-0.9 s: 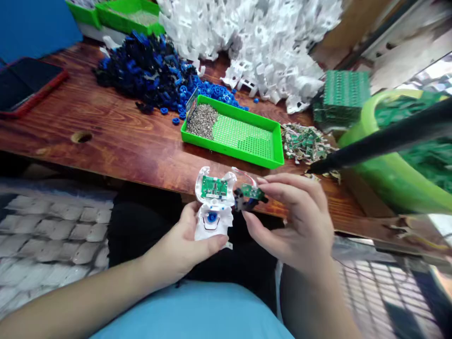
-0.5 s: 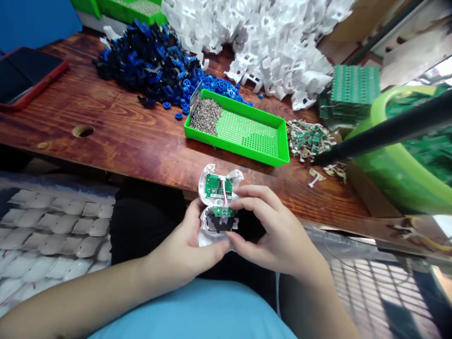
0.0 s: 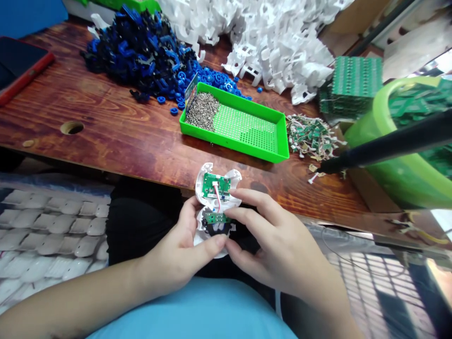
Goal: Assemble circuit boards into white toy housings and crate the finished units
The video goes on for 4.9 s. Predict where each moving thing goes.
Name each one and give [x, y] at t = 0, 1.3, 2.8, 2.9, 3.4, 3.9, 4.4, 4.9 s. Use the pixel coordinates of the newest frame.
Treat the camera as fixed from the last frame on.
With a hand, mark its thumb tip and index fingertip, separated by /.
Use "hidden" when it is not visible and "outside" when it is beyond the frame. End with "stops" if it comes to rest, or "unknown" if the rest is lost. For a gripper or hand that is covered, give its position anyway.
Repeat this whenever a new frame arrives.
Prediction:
white toy housing with green circuit board: [216, 207] [214, 209] [220, 198] [228, 190] [234, 183] [234, 179] [233, 183] [232, 183]
small green circuit board on black mount: [215, 219] [213, 222] [220, 205] [227, 197] [232, 189] [233, 185] [231, 188] [231, 189]
black electric screwdriver: [399, 140] [399, 140] [399, 140] outside outside [391, 6] outside [312, 15]
left hand: [226, 231]/[217, 196] [214, 222]/[212, 195] [237, 208]/[229, 188] [246, 200]/[235, 183] [251, 187]/[238, 181] [251, 185]/[238, 180] [249, 185]/[237, 178] [247, 188]/[242, 179]
right hand: [231, 235]/[225, 211] [225, 226]/[226, 205] [420, 129]/outside [425, 115]/outside [361, 35]/[358, 51] [335, 47]/[340, 54] [358, 35]/[359, 46] unknown

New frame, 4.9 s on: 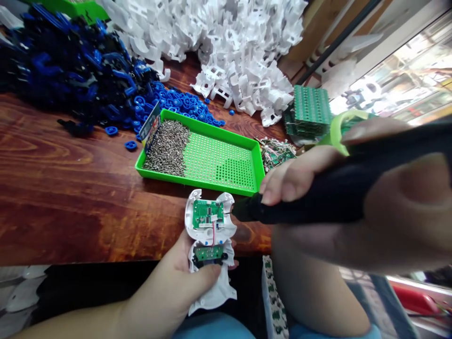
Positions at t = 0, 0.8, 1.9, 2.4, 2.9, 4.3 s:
small green circuit board on black mount: [209, 254] [210, 257] [209, 258] [209, 257] [208, 257] [207, 245]

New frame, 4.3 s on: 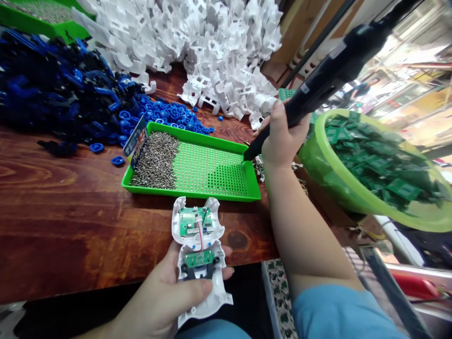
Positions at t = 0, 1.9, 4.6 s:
left hand: [221, 273]/[212, 238] [218, 273]/[219, 247] [218, 269]/[219, 245]

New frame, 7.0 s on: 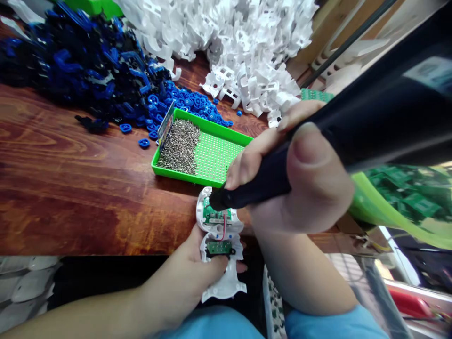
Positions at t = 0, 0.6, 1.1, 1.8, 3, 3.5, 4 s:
black electric screwdriver: [343, 132] [384, 136] [351, 93] [351, 93] hidden [366, 247] [406, 154]
left hand: [238, 252]/[230, 224] [237, 250]/[231, 229] [238, 262]/[230, 230] [239, 261]/[233, 229] [234, 268]/[234, 226] [233, 272]/[229, 213] [232, 270]/[233, 231]

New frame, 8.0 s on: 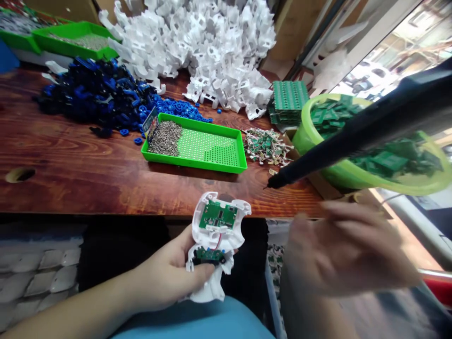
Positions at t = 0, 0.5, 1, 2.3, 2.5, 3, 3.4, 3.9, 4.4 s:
white toy housing with green circuit board: [215, 244] [227, 250] [227, 248] [237, 254] [241, 259] [241, 263] [238, 261] [238, 260] [236, 254]
small green circuit board on black mount: [209, 256] [220, 262] hidden hidden hidden hidden hidden hidden hidden
left hand: [221, 264]/[223, 232] [237, 266]/[234, 229] [234, 272]/[235, 239] [219, 273]/[239, 242] [219, 278]/[244, 249] [220, 283]/[247, 250] [215, 276]/[244, 247] [215, 280]/[239, 246] [228, 279]/[240, 241]

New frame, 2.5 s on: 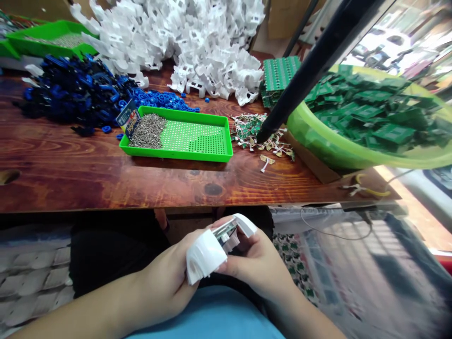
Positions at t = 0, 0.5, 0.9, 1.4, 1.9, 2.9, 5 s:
white toy housing with green circuit board: [218, 247] [216, 250] [214, 249] [215, 248] [214, 242] [289, 220] [307, 307]
left hand: [200, 266]/[221, 237] [199, 271]/[221, 237] [196, 265]/[220, 234] [196, 269]/[217, 234] [208, 267]/[220, 229] [274, 237]/[286, 206] [376, 191]/[374, 183]
right hand: [211, 271]/[215, 232] [211, 277]/[216, 233] [209, 262]/[212, 231] [209, 266]/[212, 232] [213, 270]/[214, 219] [305, 259]/[300, 223] [298, 301]/[300, 315]

